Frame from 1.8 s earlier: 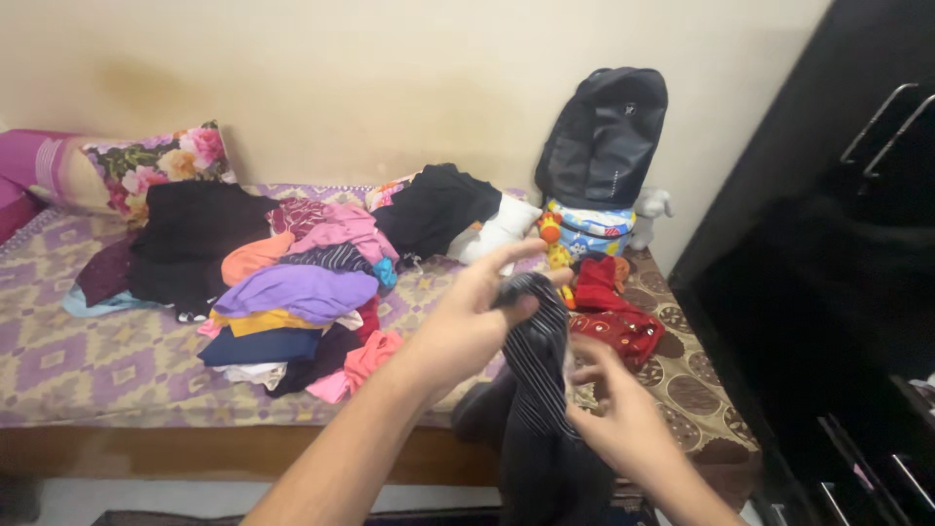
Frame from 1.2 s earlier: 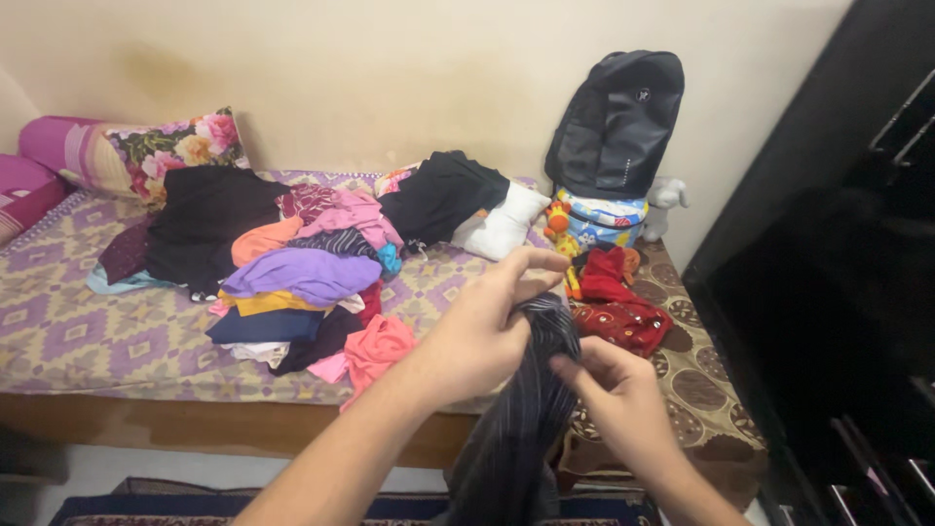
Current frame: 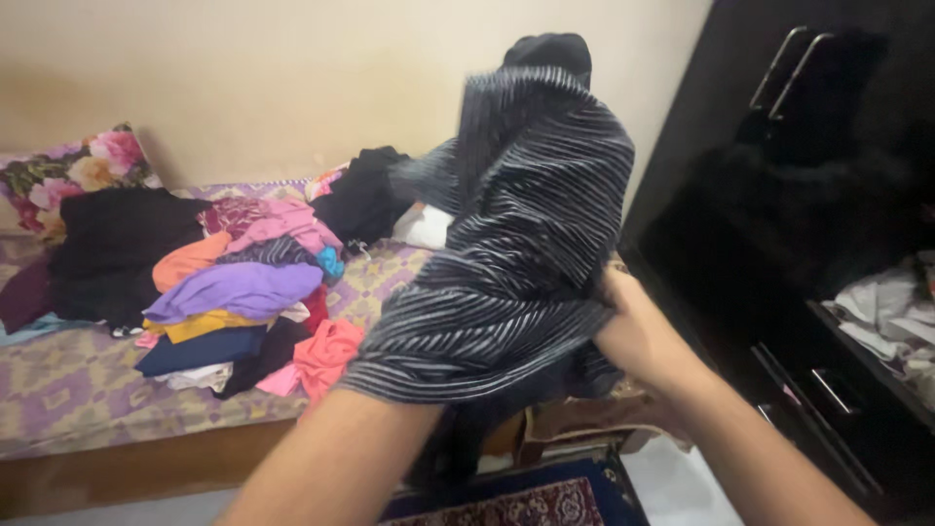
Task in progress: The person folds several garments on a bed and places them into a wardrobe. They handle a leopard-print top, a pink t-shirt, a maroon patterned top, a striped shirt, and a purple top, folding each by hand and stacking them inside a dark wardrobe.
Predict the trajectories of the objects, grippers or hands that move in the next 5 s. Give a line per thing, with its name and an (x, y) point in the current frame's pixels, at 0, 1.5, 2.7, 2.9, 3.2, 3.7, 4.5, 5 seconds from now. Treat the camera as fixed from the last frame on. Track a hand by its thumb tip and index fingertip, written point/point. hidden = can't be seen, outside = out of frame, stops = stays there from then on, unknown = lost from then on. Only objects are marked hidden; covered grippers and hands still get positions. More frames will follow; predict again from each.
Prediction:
black and white striped shirt: (504, 263) (499, 393) (477, 348) (488, 378) (548, 377) (563, 417) (535, 408) (501, 400)
left hand: (529, 289)/(536, 262) (485, 281)/(513, 309) (351, 208)/(325, 195) (405, 270)/(389, 268) (562, 361)/(566, 338) (464, 361)/(454, 365) (525, 305)/(531, 289) (366, 308)/(377, 285)
right hand: (560, 305)/(553, 249) (525, 384)/(508, 401) (659, 455)/(649, 432) (612, 350)/(594, 353) (589, 251)/(527, 284) (634, 294)/(607, 319) (584, 353)/(602, 341) (642, 326)/(610, 306)

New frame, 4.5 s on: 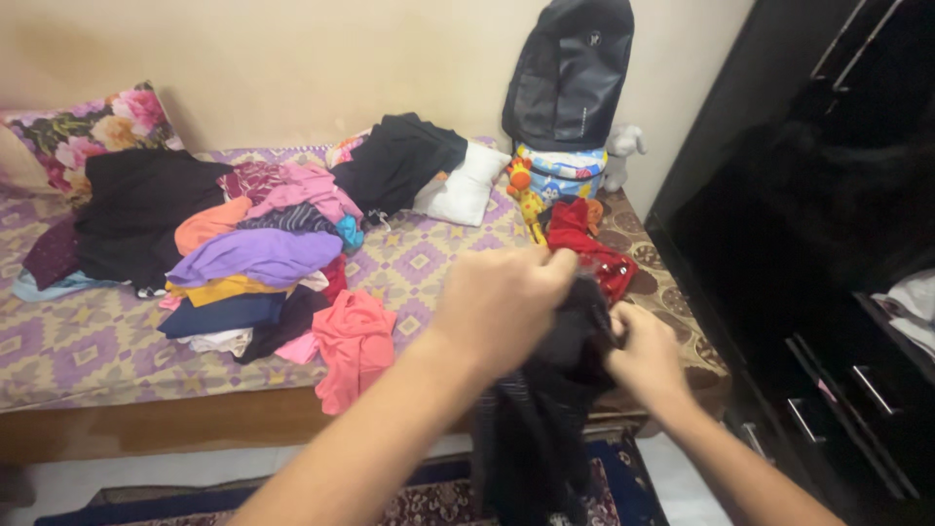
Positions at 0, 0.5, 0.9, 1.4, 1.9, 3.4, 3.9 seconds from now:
black and white striped shirt: (548, 397) (513, 388) (496, 378) (469, 360) (479, 267) (497, 295) (510, 332)
left hand: (544, 295)/(552, 278) (375, 290)/(387, 266) (313, 334)/(320, 317) (285, 345)/(291, 334) (375, 281)/(375, 262) (320, 315)/(320, 312) (360, 384)/(355, 386)
right hand: (599, 340)/(617, 328) (662, 315)/(628, 293) (656, 344)/(636, 311) (648, 306)/(636, 301) (581, 265)/(569, 253) (661, 288)/(661, 274) (675, 342)/(672, 347)

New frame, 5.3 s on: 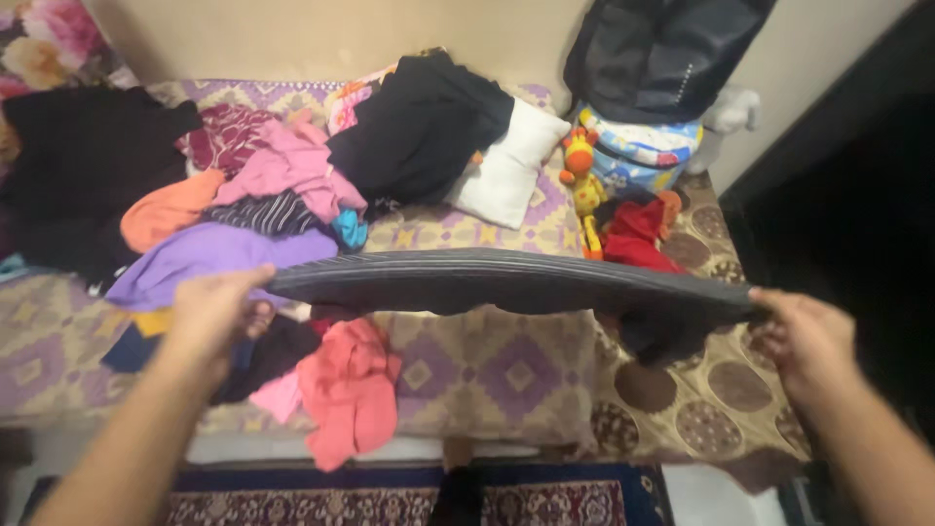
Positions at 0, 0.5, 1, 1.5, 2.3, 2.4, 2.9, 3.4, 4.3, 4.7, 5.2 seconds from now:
black and white striped shirt: (504, 285) (460, 446) (405, 281) (440, 330) (422, 282) (396, 303) (377, 332) outside hidden hidden hidden
left hand: (270, 284)/(271, 298) (179, 278)/(188, 282) (172, 279)/(168, 296) (276, 290)/(258, 287) (405, 253)/(408, 293) (323, 276)/(319, 309) (338, 348)/(361, 369) (819, 252)/(818, 260) unknown
right hand: (753, 303)/(763, 309) (743, 313)/(753, 298) (674, 353)/(678, 339) (658, 334)/(670, 323) (448, 295)/(450, 287) (429, 307)/(431, 297) (452, 353)/(453, 347) outside unknown

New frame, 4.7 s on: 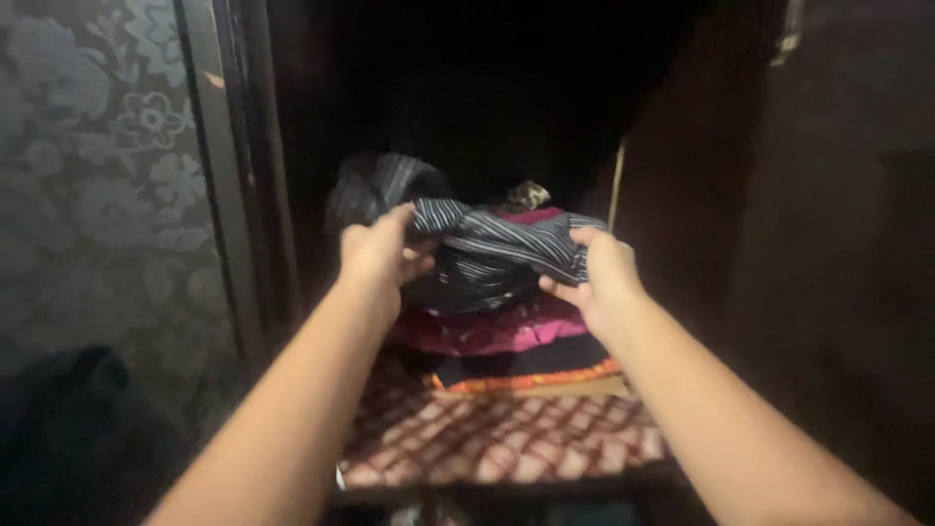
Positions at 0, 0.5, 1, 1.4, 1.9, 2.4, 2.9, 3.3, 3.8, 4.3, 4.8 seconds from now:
black and white striped shirt: (467, 245) (475, 273) (436, 322) (366, 333) stops
left hand: (410, 218)/(403, 241) (443, 289)/(452, 233) (400, 387)/(380, 368) outside/(234, 507) outside unknown
right hand: (573, 238)/(565, 240) (522, 284)/(521, 242) (519, 363)/(512, 354) (297, 497)/(305, 486) outside unknown

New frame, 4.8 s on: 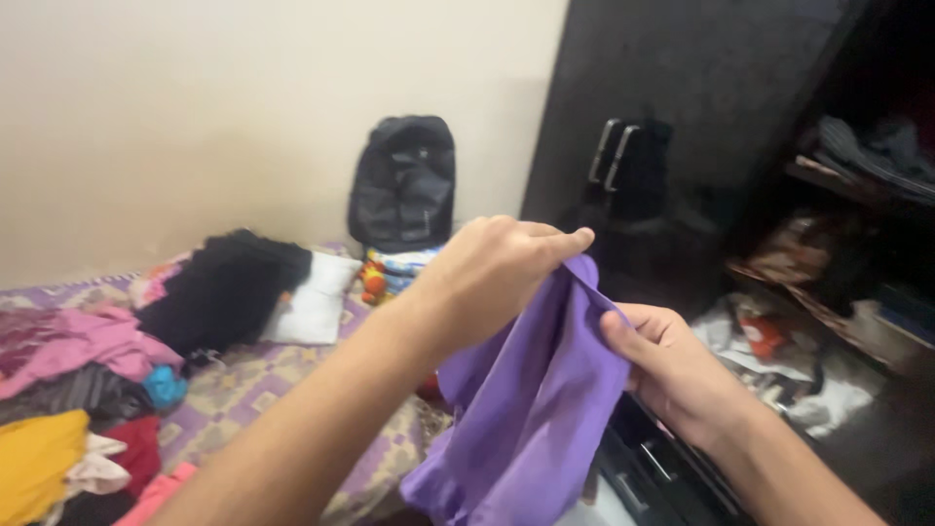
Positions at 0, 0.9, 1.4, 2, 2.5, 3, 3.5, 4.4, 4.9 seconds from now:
purple top: (526, 402) outside outside outside (404, 493) (379, 513) outside outside outside
left hand: (550, 256)/(590, 228) outside (377, 465)/(370, 460) (448, 342)/(434, 331) (481, 326)/(463, 306) (477, 349)/(465, 313) (396, 504)/(395, 473) (445, 490)/(450, 485) outside
right hand: (603, 310)/(563, 317) (525, 373)/(514, 384) outside outside (472, 405)/(464, 352) (492, 375)/(437, 383) (491, 425)/(470, 422) outside outside

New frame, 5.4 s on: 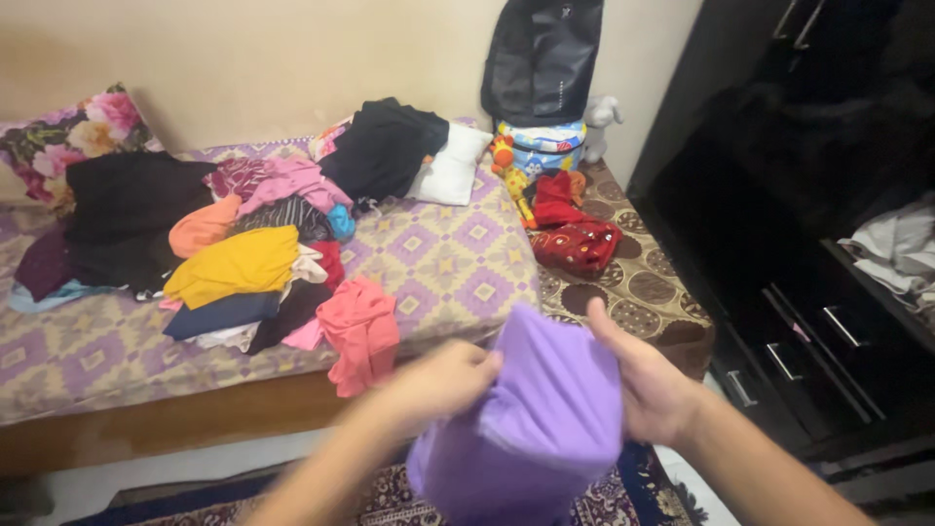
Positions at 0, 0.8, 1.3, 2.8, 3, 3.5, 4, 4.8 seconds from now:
purple top: (526, 416) (546, 386) (551, 426) (462, 413) (459, 402) (456, 281) (454, 302) (449, 271)
left hand: (495, 356)/(481, 383) (326, 198)/(315, 204) (538, 323)/(544, 307) (281, 365)/(283, 361) (292, 359)/(306, 338) (310, 216)/(328, 207) (380, 392)/(333, 386) (313, 335)/(310, 337)
right hand: (595, 299)/(529, 341) (669, 303)/(614, 323) (555, 379)/(568, 343) (633, 330)/(618, 313) (629, 335)/(613, 314) (605, 172)/(582, 162) (582, 354)/(587, 329) (609, 277)/(607, 285)

